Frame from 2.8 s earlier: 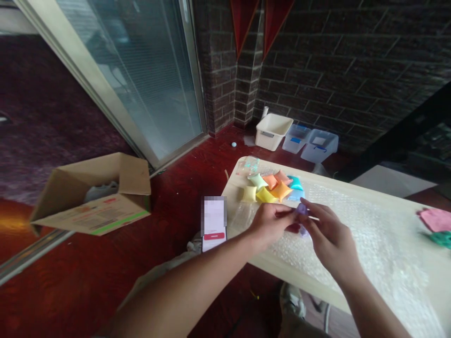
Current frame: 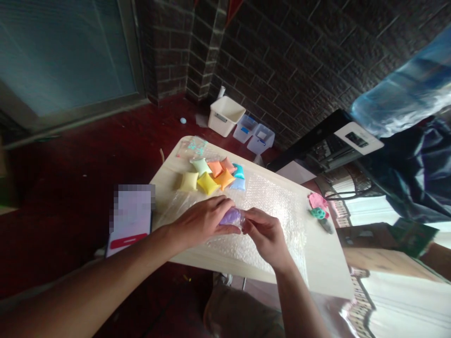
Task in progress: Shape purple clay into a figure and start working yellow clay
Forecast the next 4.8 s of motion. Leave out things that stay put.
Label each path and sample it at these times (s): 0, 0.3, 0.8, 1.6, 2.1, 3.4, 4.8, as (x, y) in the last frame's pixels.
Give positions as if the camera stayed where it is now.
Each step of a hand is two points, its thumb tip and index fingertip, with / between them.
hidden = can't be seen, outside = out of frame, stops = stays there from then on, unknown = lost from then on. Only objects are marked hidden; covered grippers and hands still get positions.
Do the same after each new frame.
left hand: (239, 231)/(233, 213) (243, 230)/(236, 214) (245, 226)/(232, 228) (244, 230)/(227, 225) (236, 239)/(226, 230) (221, 216)/(227, 211) (221, 215)/(228, 218)
right hand: (241, 221)/(233, 212) (243, 221)/(237, 212) (247, 223)/(239, 213) (243, 236)/(232, 213) (233, 246)/(225, 220) (236, 220)/(227, 214) (245, 216)/(232, 221)

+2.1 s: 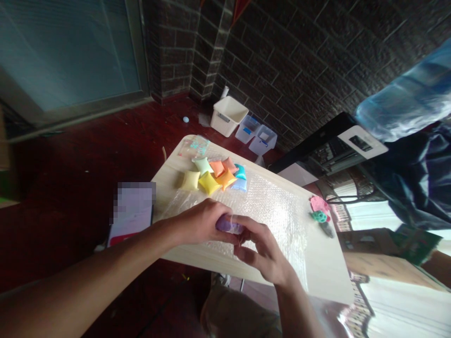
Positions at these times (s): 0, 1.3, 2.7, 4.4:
left hand: (237, 240)/(227, 230) (222, 217)/(228, 211) (223, 215)/(229, 218) (233, 227)/(230, 222)
right hand: (234, 247)/(227, 221) (238, 221)/(229, 214) (247, 217)/(234, 221) (236, 228)/(231, 217)

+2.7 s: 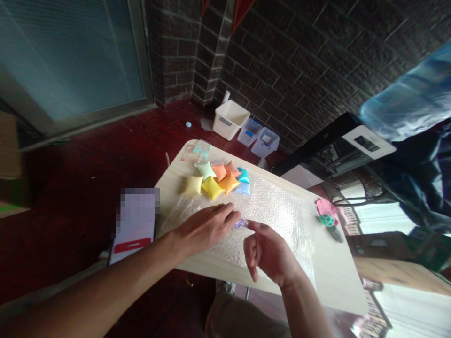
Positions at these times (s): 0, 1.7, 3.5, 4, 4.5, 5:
purple clay packet: (238, 223) (232, 224) hidden (231, 219) (267, 247) (261, 217)
left hand: (227, 221)/(233, 224) (238, 233)/(234, 227) unknown
right hand: (252, 223)/(238, 227) (240, 234)/(236, 223) (155, 225)/(164, 261) (240, 223)/(241, 212) (274, 253)/(272, 246) (272, 221)/(270, 224)

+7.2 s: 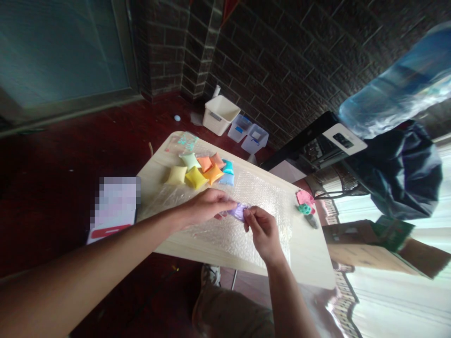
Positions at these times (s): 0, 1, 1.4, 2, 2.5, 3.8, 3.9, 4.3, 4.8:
purple clay packet: (239, 211) (243, 202) (239, 197) (234, 210) (235, 208) (222, 204) (220, 203) (218, 207) (218, 203)
left hand: (240, 203)/(234, 209) (234, 190)/(234, 197) (243, 214)/(236, 215) (229, 220)/(222, 223) (229, 202)/(221, 204) (220, 189)/(220, 200) (220, 188)/(221, 199) (216, 186)/(222, 196) unknown
right hand: (244, 210)/(245, 225) (243, 211)/(239, 220) (238, 208)/(236, 222) (238, 211)/(242, 203) (244, 206)/(244, 216) (223, 211)/(223, 201) (221, 212)/(222, 201) (216, 213)/(215, 204) (223, 212)/(221, 202)

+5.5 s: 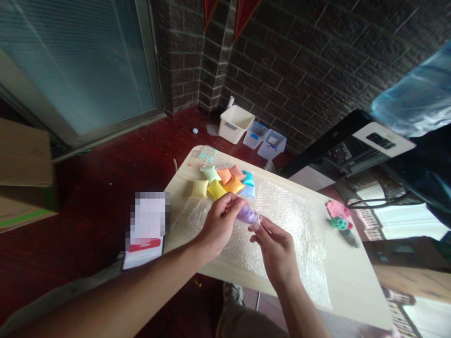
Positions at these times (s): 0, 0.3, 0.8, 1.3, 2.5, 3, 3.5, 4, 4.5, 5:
left hand: (246, 200)/(245, 206) (246, 201)/(246, 207) (248, 203)/(249, 208) (248, 211)/(245, 212) (244, 211)/(239, 220) (244, 209)/(242, 214) (245, 208)/(240, 216) (244, 210)/(240, 210) (244, 206)/(244, 208) (247, 206)/(241, 210)

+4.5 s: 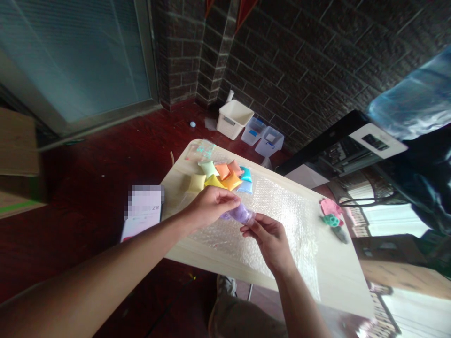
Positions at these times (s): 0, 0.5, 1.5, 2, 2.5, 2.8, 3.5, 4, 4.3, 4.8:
purple clay packet: (242, 214) (244, 214) (248, 208) (249, 212) (246, 210) (242, 213) (241, 213) (240, 211) (238, 211) (242, 210)
left hand: (242, 202)/(242, 203) (245, 202)/(239, 206) (243, 207)/(240, 211) (242, 210)/(236, 215) (241, 203)/(235, 212) (244, 205)/(241, 204) (237, 204)/(239, 199) (238, 201)/(237, 196) (240, 201)/(229, 188) (241, 206)/(235, 208)

